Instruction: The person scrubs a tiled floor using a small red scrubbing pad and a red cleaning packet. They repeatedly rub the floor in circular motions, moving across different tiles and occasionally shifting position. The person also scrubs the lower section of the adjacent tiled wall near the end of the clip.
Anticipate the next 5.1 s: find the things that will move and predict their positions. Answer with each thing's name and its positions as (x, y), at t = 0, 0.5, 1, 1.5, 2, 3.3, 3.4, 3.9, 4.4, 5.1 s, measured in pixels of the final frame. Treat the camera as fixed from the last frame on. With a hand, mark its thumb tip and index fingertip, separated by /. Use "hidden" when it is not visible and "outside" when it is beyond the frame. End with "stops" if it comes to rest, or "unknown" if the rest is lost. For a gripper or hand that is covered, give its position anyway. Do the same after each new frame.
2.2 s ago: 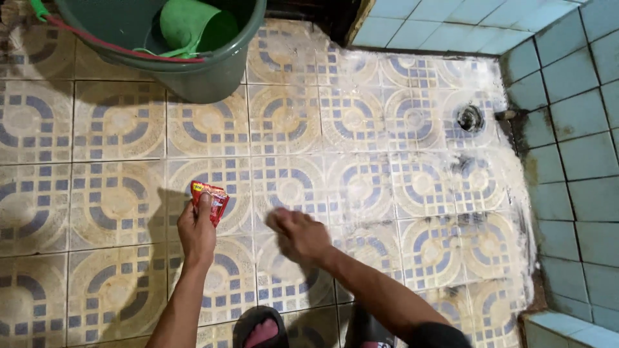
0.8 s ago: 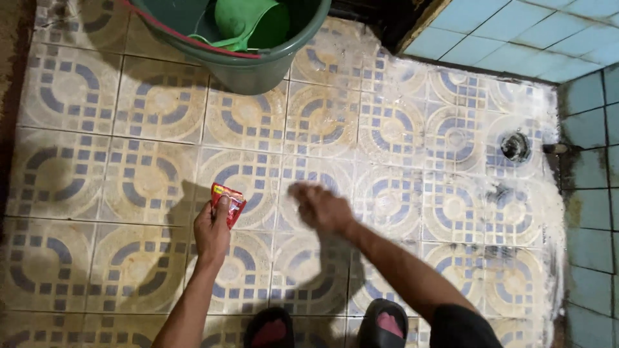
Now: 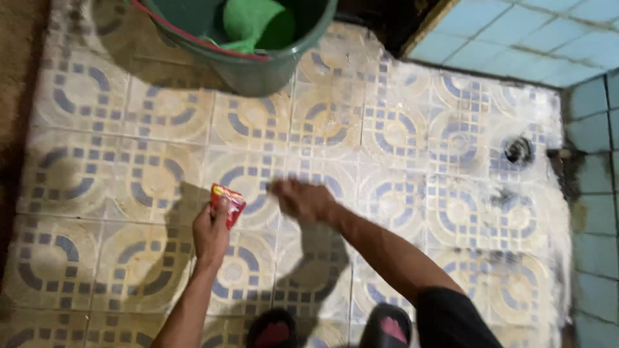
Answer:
red cleaning packet: (228, 204) (229, 203) (237, 210) (246, 205) (228, 207) (211, 209) (213, 208) (227, 207) (220, 210) (227, 202)
small red scrub brush: (281, 189) (318, 159) (303, 206) (292, 184) (407, 170) (254, 154) (265, 147) (428, 159) (273, 158) (311, 163)
left hand: (226, 200)/(231, 217) (226, 199)/(232, 218) (232, 205)/(237, 224) (244, 204)/(247, 223) (223, 203)/(231, 219) (206, 204)/(219, 212) (208, 205)/(220, 216) (222, 201)/(232, 212) (216, 204)/(226, 212) (223, 196)/(232, 213)
right hand: (287, 186)/(276, 170) (311, 178)/(314, 162) (306, 219)/(304, 198) (292, 204)/(294, 185) (401, 161)/(397, 172) (251, 168)/(258, 148) (262, 160)/(269, 146) (418, 156)/(424, 156) (272, 164)/(273, 158) (307, 165)/(308, 161)

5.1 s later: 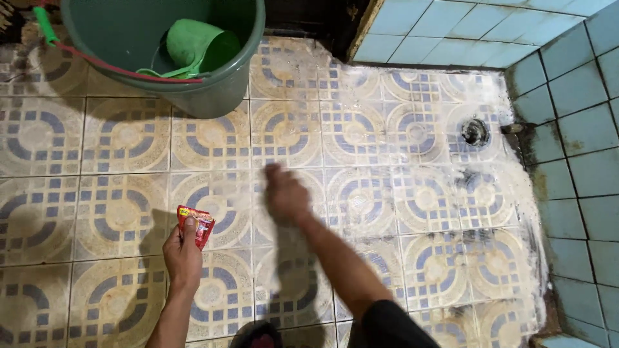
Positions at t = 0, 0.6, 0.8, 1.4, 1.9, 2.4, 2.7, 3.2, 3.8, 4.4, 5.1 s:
red cleaning packet: (195, 225) (215, 221) (213, 225) (231, 217) (245, 211) (337, 165) (372, 159) (390, 121) (427, 108) (497, 121) (603, 167)
small red scrub brush: (274, 175) (442, 208) (396, 192) (399, 194) (333, 192) (506, 202) (507, 213) (512, 176) (549, 238) (531, 232) outside
left hand: (189, 220)/(202, 235) (210, 214)/(216, 234) (210, 214)/(217, 234) (226, 211)/(234, 228) (241, 202)/(249, 212) (339, 164)/(334, 173) (378, 151)/(369, 159) (394, 114)/(379, 130) (433, 104)/(419, 117) (507, 114)/(488, 126) (617, 166)/(584, 175)
right hand: (269, 177)/(271, 173) (432, 197)/(432, 202) (389, 193)/(390, 190) (399, 188)/(386, 204) (339, 194)/(328, 185) (523, 188)/(491, 203) (506, 212)/(500, 209) (501, 183)/(496, 165) (541, 258)/(556, 240) (524, 231)/(535, 234) outside

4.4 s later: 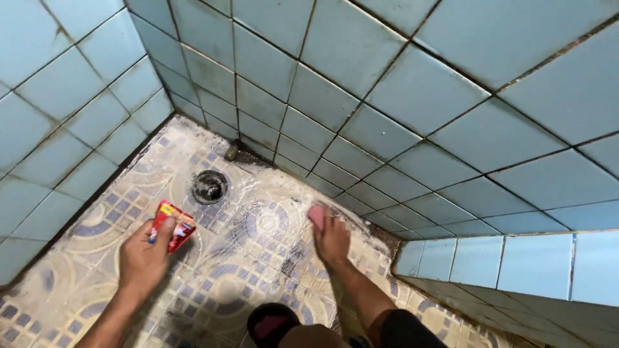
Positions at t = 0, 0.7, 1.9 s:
red cleaning packet: (173, 226) (273, 185) (271, 194)
small red scrub brush: (318, 216) (460, 148) (391, 168)
left hand: (169, 219)/(176, 231) (277, 181)/(273, 198) (269, 187)/(274, 203)
right hand: (312, 225)/(324, 210) (447, 167)/(455, 164) (390, 171)/(388, 155)

